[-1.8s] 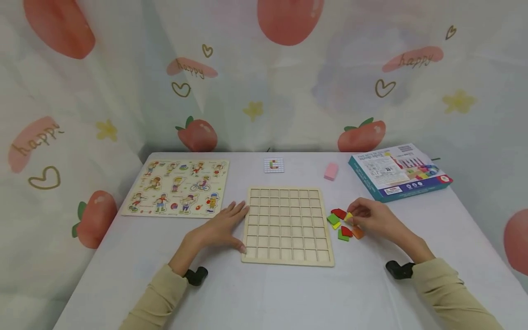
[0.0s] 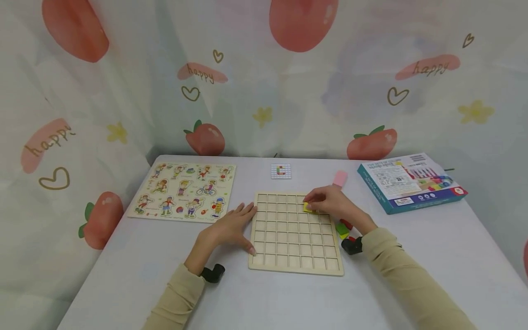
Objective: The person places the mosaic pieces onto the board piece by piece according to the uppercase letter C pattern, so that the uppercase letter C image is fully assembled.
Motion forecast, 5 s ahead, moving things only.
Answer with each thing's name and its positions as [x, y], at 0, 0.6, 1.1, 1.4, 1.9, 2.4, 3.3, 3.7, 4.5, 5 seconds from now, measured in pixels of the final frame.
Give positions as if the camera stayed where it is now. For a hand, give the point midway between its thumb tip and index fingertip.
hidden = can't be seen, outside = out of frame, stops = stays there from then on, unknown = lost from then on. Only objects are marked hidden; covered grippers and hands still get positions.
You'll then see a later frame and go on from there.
red square mosaic piece: [347, 222] [347, 222] [347, 222] [347, 222] [347, 222] [347, 222] [347, 222] [340, 212] [341, 215] [344, 211]
right hand: [314, 204] [309, 204] [311, 206] [316, 207] [336, 210] [355, 218] [354, 217] [350, 215] [350, 217] [353, 212]

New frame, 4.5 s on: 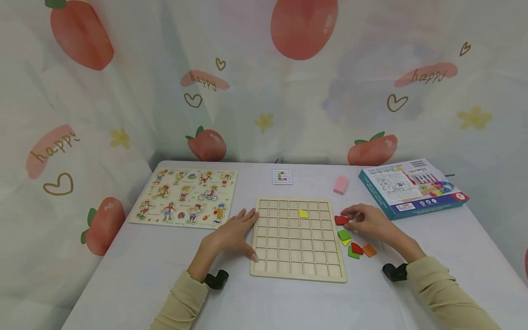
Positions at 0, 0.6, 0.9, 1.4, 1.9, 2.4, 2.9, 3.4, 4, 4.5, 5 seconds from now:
red square mosaic piece: [342, 220] [345, 216] [343, 212] [331, 207] [311, 209] [299, 211] [295, 211] stops
right hand: [351, 222] [355, 217] [353, 209] [340, 203] [320, 208] [309, 209] [304, 210] [303, 211] [312, 210] [334, 219] [352, 241]

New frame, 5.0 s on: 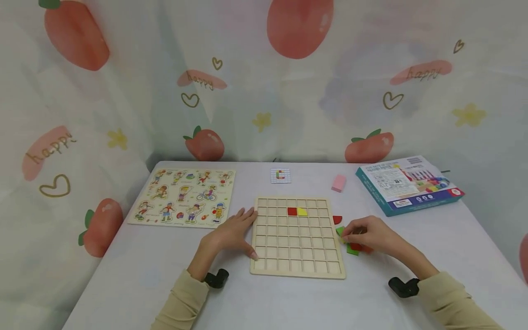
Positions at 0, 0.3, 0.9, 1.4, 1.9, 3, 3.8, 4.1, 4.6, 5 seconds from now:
yellow quarter-circle mosaic piece: [344, 239] [344, 239] [344, 235] [340, 231] [323, 224] [293, 212] [282, 211] stops
right hand: [350, 238] [350, 234] [349, 235] [346, 229] [329, 221] [302, 209] [291, 208] [292, 208] [294, 207] [305, 209]

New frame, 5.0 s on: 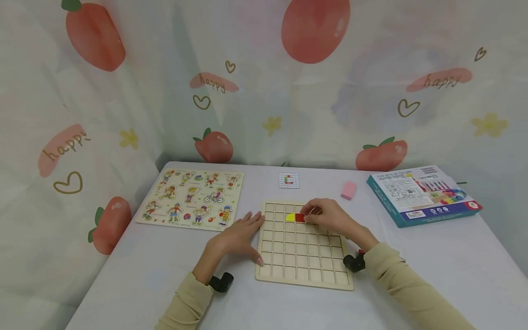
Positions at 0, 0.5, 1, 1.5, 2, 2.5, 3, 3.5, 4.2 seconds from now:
green square mosaic piece: hidden hidden [350, 234] [349, 232] [350, 232] [347, 232] [334, 227] [314, 222] [296, 224]
right hand: [313, 215] [331, 220] [348, 227] [356, 231] [357, 233] [354, 228] [344, 222] [325, 221] [306, 223]

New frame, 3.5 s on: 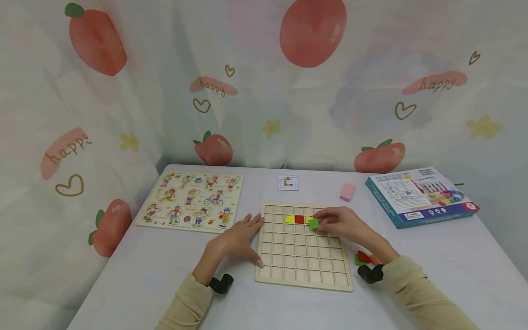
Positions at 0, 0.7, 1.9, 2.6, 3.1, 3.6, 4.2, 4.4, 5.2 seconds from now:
green square mosaic piece: [314, 224] [295, 225] [289, 228] stops
right hand: [324, 222] [305, 224] [306, 228] [330, 232] [350, 242] [360, 251] [366, 253] [366, 256] [358, 250]

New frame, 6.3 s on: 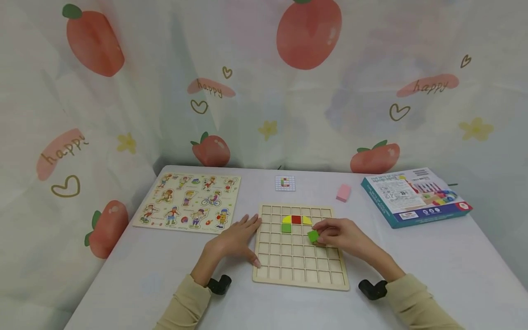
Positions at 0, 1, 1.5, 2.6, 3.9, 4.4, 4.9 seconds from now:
green square mosaic piece: [314, 236] [293, 235] [286, 237] stops
right hand: [324, 233] [304, 235] [297, 237] [328, 235] [349, 233] [349, 235] [342, 225]

